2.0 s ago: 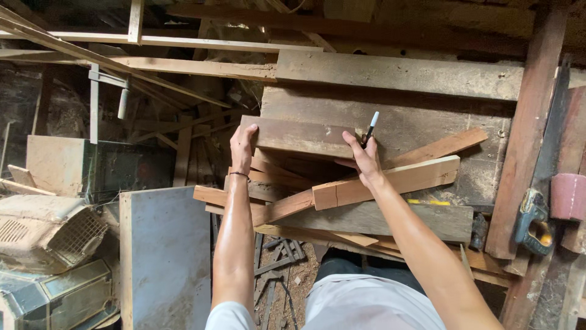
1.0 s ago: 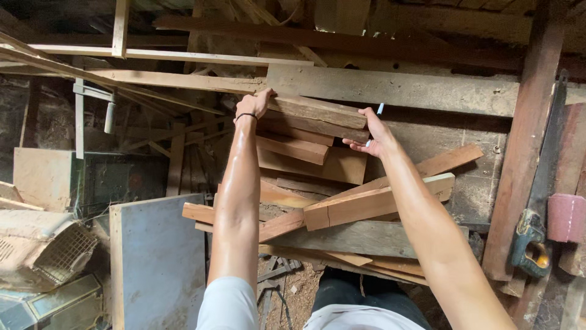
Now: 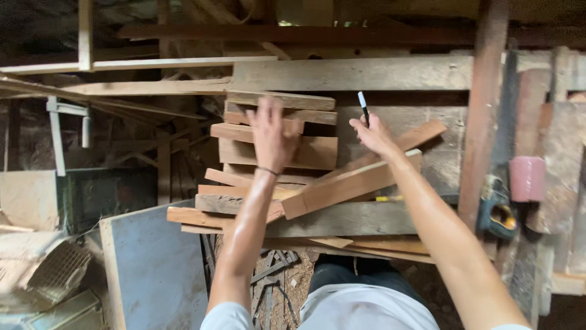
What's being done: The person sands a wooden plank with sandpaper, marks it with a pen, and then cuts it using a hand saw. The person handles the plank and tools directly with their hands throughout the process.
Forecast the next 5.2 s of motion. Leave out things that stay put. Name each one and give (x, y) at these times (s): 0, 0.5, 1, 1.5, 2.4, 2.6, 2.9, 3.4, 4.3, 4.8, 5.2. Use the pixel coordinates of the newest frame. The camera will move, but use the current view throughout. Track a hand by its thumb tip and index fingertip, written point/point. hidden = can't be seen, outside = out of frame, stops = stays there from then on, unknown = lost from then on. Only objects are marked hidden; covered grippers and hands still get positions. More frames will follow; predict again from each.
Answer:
black pen with light blue cap: (364, 109) (481, 163) (579, 178) (585, 173) (551, 184) stops
light wooden plank with pen line: (353, 184) (353, 184) (353, 184) (360, 188) (369, 168) (325, 141) (291, 155) (247, 159) (311, 207) (362, 231) (372, 253)
hand saw with dark handle: (501, 156) (501, 156) (501, 156) (501, 156) (495, 157) (496, 158) (497, 160) (371, 150) (365, 179) (423, 238) (422, 243)
left hand: (295, 122)/(278, 103) (352, 198)/(366, 164) (489, 218)/(477, 197) (401, 178)/(398, 164) (364, 161)/(357, 150) (320, 141)/(314, 136) (265, 161)/(263, 162) (232, 177)/(235, 172) (286, 209)/(293, 208) (331, 215)/(337, 220) (378, 230)/(375, 223)
right hand: (352, 122)/(364, 126) (480, 175)/(486, 165) (567, 188)/(580, 182) (570, 183)/outside (466, 231)/(488, 229) (466, 220)/(476, 223) (475, 208)/(477, 219) (377, 221)/(391, 232) (356, 245)/(359, 252) (406, 303)/(407, 308) (409, 310)/(407, 312)

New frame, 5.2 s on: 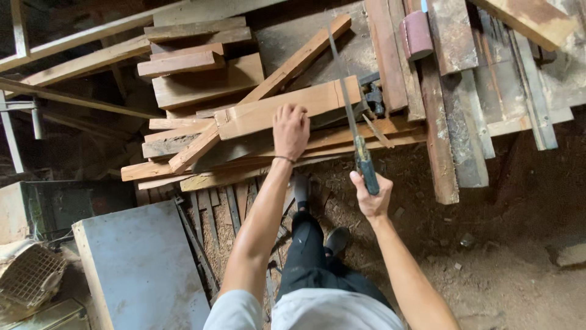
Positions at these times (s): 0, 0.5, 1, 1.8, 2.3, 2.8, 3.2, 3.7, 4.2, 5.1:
light wooden plank with pen line: (287, 107) (289, 110) (291, 107) (277, 112) (277, 112) (285, 123) (290, 122) stops
hand saw with dark handle: (352, 119) (338, 100) (345, 111) (344, 106) (337, 89) (332, 97) (355, 100) (349, 107) (348, 113) (347, 132)
left hand: (307, 115)/(303, 112) (317, 99)/(308, 92) (322, 97)/(309, 90) (211, 148)/(194, 114) (206, 142)/(218, 125) (300, 149)/(287, 118) (315, 137)/(304, 101) (310, 140)/(301, 96) (319, 134)/(300, 95) (323, 113)/(311, 91)
right hand: (355, 174)/(358, 184) (346, 162)/(350, 173) (346, 165)/(351, 177) (348, 165)/(352, 174) (337, 159)/(341, 170) (334, 160)/(339, 167) (356, 167)/(360, 178) (355, 170)/(359, 179) (355, 169)/(359, 179) (356, 186)/(359, 198)

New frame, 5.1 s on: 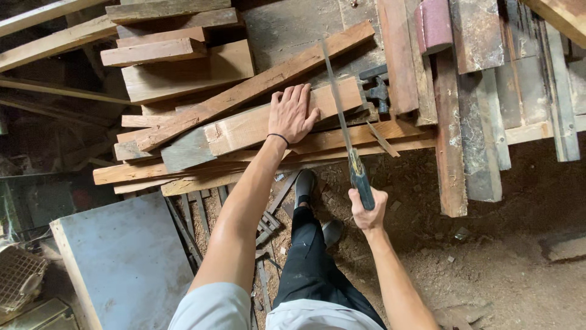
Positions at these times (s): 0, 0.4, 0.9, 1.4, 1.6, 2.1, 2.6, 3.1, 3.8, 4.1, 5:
hand saw with dark handle: (344, 128) (346, 138) (346, 139) (345, 139) (346, 142) (350, 153) (338, 94) (331, 81) (330, 80) (335, 92) (335, 101)
right hand: (354, 189)/(356, 202) (358, 206)/(358, 216) (357, 206)/(357, 217) (359, 209)/(359, 220) (358, 211)/(358, 223) (363, 219)/(364, 234) (346, 155)/(346, 168) (339, 137)/(338, 146) (338, 139)/(339, 150) (341, 151)/(342, 165) (338, 153)/(340, 166)

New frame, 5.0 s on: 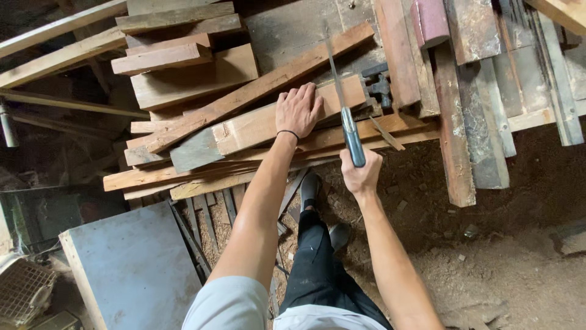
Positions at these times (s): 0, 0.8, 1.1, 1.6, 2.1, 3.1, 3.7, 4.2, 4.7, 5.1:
hand saw with dark handle: (342, 98) (334, 71) (336, 77) (350, 140) (344, 121) (351, 149) (343, 116) (345, 133) (357, 162) (345, 118)
right hand: (346, 149)/(348, 162) (344, 126)/(346, 140) (346, 136)/(347, 149) (358, 207)/(359, 219) (351, 183)/(351, 195) (362, 219)/(363, 232) (353, 169)/(355, 183) (353, 183)/(355, 196) (376, 236)/(377, 249) (351, 170)/(352, 183)

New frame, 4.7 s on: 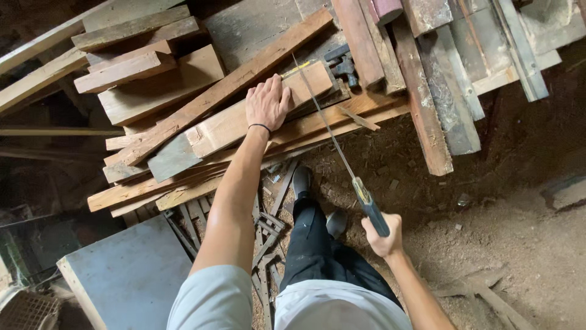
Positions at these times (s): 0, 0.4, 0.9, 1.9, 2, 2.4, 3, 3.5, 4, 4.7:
hand saw with dark handle: (337, 147) (317, 105) (320, 117) (321, 117) (331, 133) (322, 104) (338, 136) (340, 136) (312, 75) (316, 96)
left hand: (287, 88)/(276, 75) (288, 90)/(276, 75) (289, 87)/(276, 73) (290, 88)/(277, 73) (290, 88)/(279, 75) (290, 86)/(279, 72) (291, 84)/(278, 71) (296, 84)/(284, 76) (301, 85)/(288, 74) (294, 95)/(282, 80)
right hand: (365, 216)/(368, 227) (332, 155)/(335, 168) (334, 164)/(338, 177) (334, 165)/(339, 177) (352, 192)/(357, 205) (343, 158)/(349, 170) (357, 197)/(364, 207) (364, 205)/(369, 214) (331, 149)/(337, 158) (329, 146)/(336, 155)

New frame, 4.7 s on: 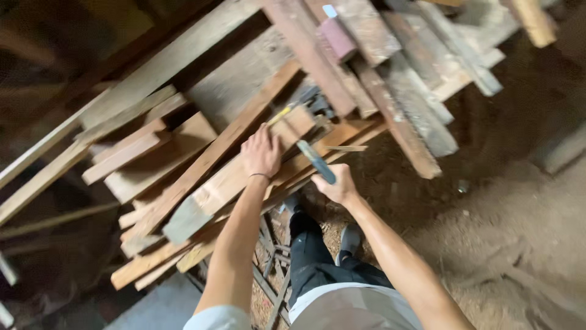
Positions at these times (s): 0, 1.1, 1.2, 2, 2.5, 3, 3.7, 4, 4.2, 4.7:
light wooden plank with pen line: (255, 159) (247, 155) (246, 154) (245, 155) (245, 153) (246, 155) (249, 157) (244, 155) stops
hand saw with dark handle: (295, 135) (321, 172) (311, 160) (307, 158) (317, 168) (289, 134) (286, 125) (310, 159) (326, 177) (299, 145)
right hand: (316, 176)/(324, 183) (353, 227)/(361, 238) (343, 213)/(350, 223) (335, 205)/(338, 212) (350, 223)/(356, 233) (312, 174)/(318, 183) (315, 173)/(322, 183) (340, 210)/(348, 221) (359, 232)/(366, 243) (324, 189)/(331, 198)

